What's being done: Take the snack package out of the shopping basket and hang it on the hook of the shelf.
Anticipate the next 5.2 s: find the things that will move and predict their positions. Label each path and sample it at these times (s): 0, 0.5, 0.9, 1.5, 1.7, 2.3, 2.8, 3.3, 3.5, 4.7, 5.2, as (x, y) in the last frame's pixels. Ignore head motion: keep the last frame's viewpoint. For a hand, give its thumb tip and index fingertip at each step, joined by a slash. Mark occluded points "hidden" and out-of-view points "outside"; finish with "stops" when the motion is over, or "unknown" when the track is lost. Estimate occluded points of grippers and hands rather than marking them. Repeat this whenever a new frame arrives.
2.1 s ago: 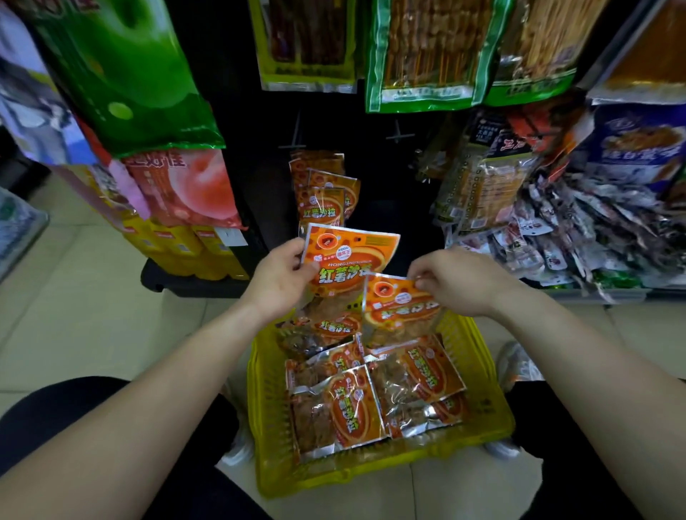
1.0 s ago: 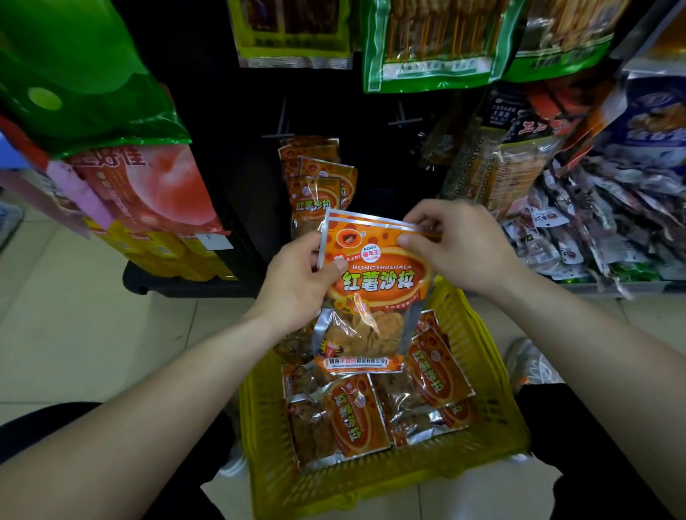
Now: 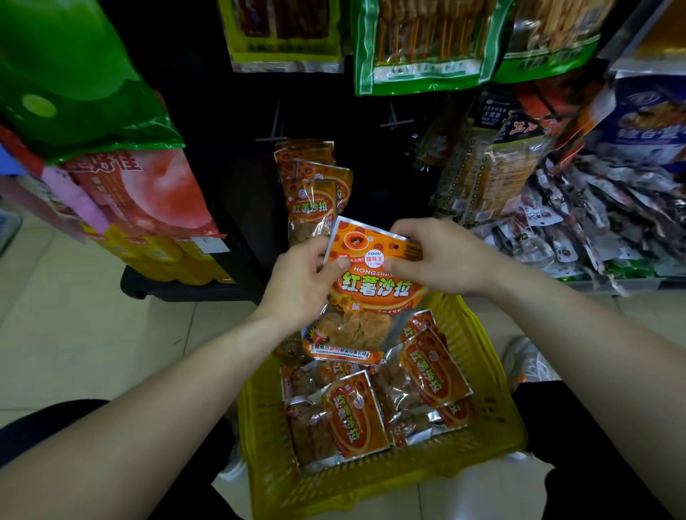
orange snack packet: (362, 292) (354, 229) (331, 236) (304, 218) (305, 216) (300, 215) stops
orange snack packet: (337, 421) (337, 421) (337, 421) (337, 421) (337, 421) (337, 421) (337, 421) (342, 431) (340, 424) (334, 293) (331, 306)
orange snack packet: (421, 375) (421, 375) (421, 375) (421, 375) (421, 375) (421, 375) (421, 375) (407, 381) (403, 373) (388, 306) (386, 300)
left hand: (348, 256)/(349, 249) (292, 273)/(290, 252) (315, 276)/(316, 264) (323, 258)/(316, 234) (325, 265)/(317, 238) (314, 276)/(308, 248) (333, 375)/(325, 351) (350, 394)/(349, 374) (348, 394)/(339, 391) (333, 260)/(342, 272) (368, 270)/(361, 255)
right hand: (381, 264)/(388, 256) (373, 197)/(375, 191) (336, 213)/(334, 199) (303, 197)/(300, 186) (307, 202)/(305, 180) (371, 242)/(380, 215) (422, 350)/(428, 327) (438, 367)/(439, 342) (427, 355)/(424, 349) (396, 272)/(400, 270) (389, 246)/(406, 240)

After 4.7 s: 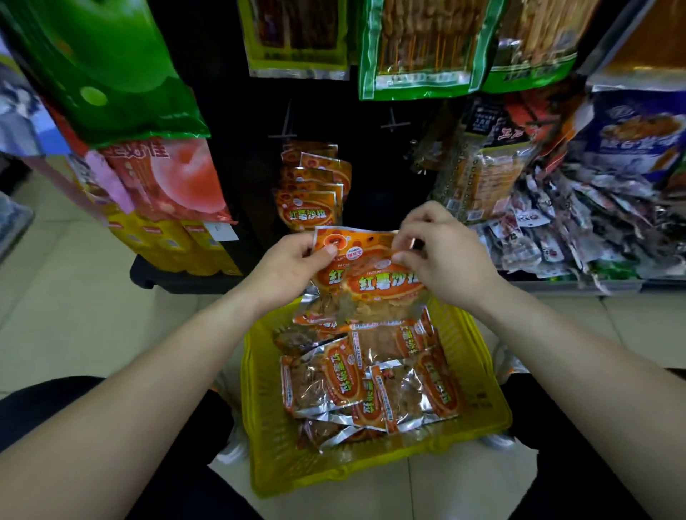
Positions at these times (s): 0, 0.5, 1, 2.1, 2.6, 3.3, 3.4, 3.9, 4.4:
orange snack packet: (334, 277) (332, 288) (360, 284) (335, 276) (323, 228) (304, 237) stops
left hand: (335, 243)/(343, 255) (366, 250)/(360, 241) (338, 239)/(340, 230) (302, 241)/(302, 236) (294, 273)/(292, 261) (316, 269)/(310, 246) (315, 271)/(309, 247) (321, 300)/(319, 291) (333, 363)/(325, 345)
right hand: (392, 255)/(395, 253) (386, 233)/(401, 227) (385, 239)/(389, 237) (348, 231)/(351, 232) (327, 201)/(328, 194) (315, 217)/(309, 199) (321, 219)/(321, 198) (394, 269)/(396, 252) (349, 366)/(358, 360)

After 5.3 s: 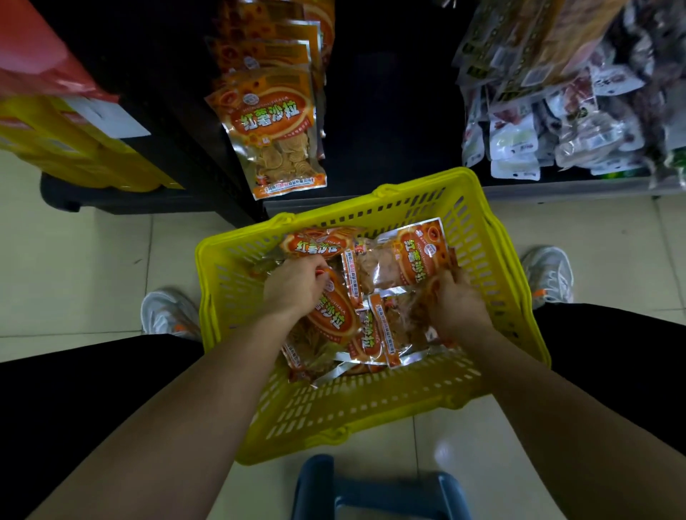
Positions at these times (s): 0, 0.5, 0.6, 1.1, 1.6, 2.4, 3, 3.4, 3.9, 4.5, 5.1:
orange snack packet: (319, 322) (328, 328) (327, 328) (329, 321) (344, 317) (310, 273) (351, 207) (348, 172) (356, 188) (356, 187) (310, 211)
orange snack packet: (399, 261) (399, 261) (399, 261) (399, 261) (414, 290) (441, 143) (347, 103) (324, 77) hidden hidden hidden
left hand: (330, 271)/(327, 270) (341, 280)/(337, 279) (341, 278)/(339, 278) (350, 278)/(346, 272) (358, 271)/(353, 264) (291, 202)/(277, 207) (348, 120)/(338, 114) (324, 75)/(270, 26) (329, 84)/(299, 87) (315, 70)/(298, 94) (284, 103)/(265, 129)
right hand: (429, 299)/(441, 270) (423, 315)/(420, 282) (421, 306)/(419, 275) (417, 298)/(412, 284) (390, 275)/(378, 271) (518, 82)/(527, 91) (359, 106)/(354, 134) (407, 99)/(392, 79) (401, 90)/(390, 98) (402, 98)/(389, 96) (329, 140)/(342, 151)

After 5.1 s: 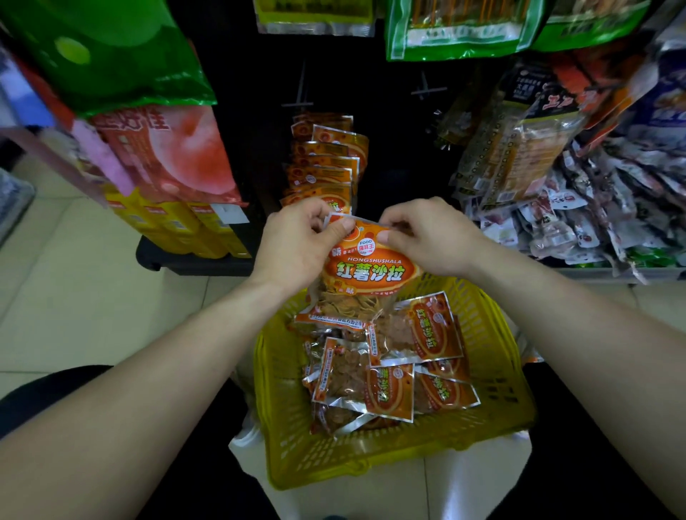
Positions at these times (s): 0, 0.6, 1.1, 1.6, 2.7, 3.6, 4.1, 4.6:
orange snack packet: (359, 273) (346, 222) (324, 231) stops
orange snack packet: (364, 382) (364, 382) (364, 382) (364, 382) (364, 382) (336, 387) (351, 365) (356, 375)
left hand: (352, 216)/(339, 227) (283, 264)/(284, 262) (329, 262)/(330, 248) (337, 265)/(331, 244) (349, 357)/(344, 340) (344, 371)/(340, 360) (348, 354)/(346, 339) (358, 348)/(360, 338)
right hand: (374, 234)/(381, 241) (348, 182)/(350, 182) (325, 197)/(322, 201) (322, 200)/(318, 199) (418, 326)/(425, 310) (424, 356)/(443, 337) (419, 363)/(459, 356) (433, 326)/(429, 317)

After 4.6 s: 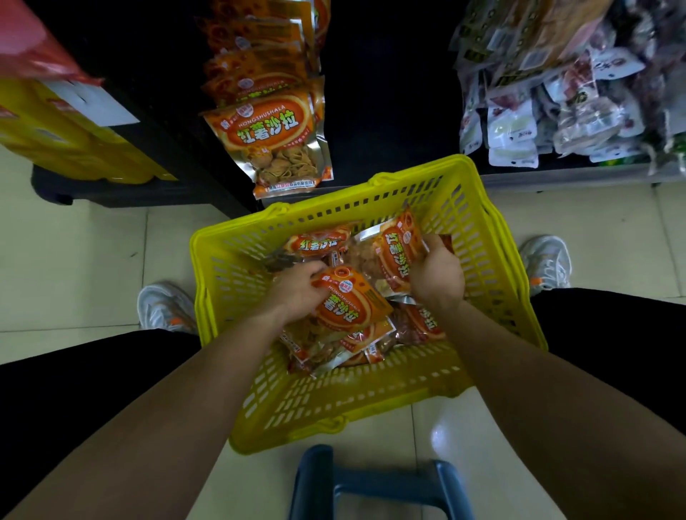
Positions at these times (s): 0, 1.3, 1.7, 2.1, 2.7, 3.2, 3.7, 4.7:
orange snack packet: (330, 316) (331, 208) (350, 160) (358, 168) (375, 167) (362, 173) (394, 129) (358, 5)
orange snack packet: (388, 255) (428, 151) hidden hidden hidden hidden hidden hidden
left hand: (332, 286)/(334, 273) (315, 113)/(263, 107) (324, 77)/(319, 61) (293, 53)/(316, 72) (308, 74)/(322, 68) (313, 93)/(325, 80) (324, 95)/(303, 55) (380, 71)/(359, 25)
right hand: (422, 253)/(417, 241) (398, 79)/(396, 106) (393, 84)/(395, 70) (404, 75)/(399, 67) (424, 60)/(401, 60) (406, 100)/(395, 100) (430, 42)/(418, 30) outside

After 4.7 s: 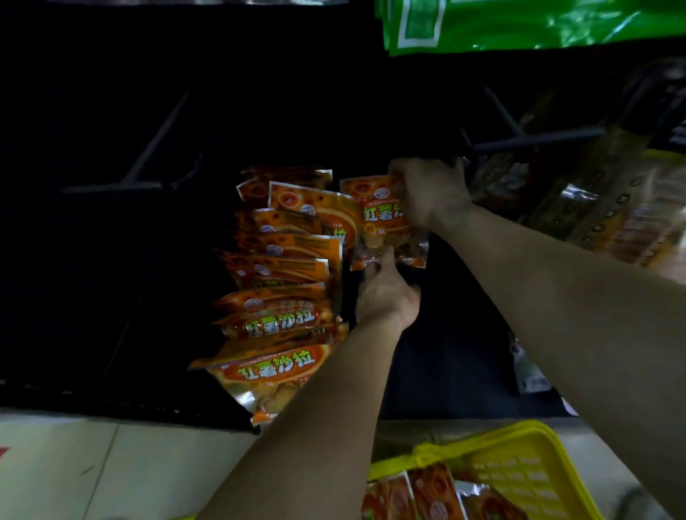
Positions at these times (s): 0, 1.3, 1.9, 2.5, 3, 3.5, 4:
orange snack packet: (381, 502) (381, 502) (381, 502) (381, 502) (381, 502) outside outside
orange snack packet: (434, 493) (434, 493) (434, 493) (434, 493) (434, 493) (425, 474) (408, 488)
left hand: (412, 284)/(387, 238) (369, 245)/(359, 206) (306, 212)/(279, 205) (330, 276)/(298, 227) outside outside/(342, 514) outside
right hand: (403, 187)/(390, 172) (423, 320)/(416, 283) (373, 302)/(372, 269) (426, 350)/(426, 303) outside outside outside

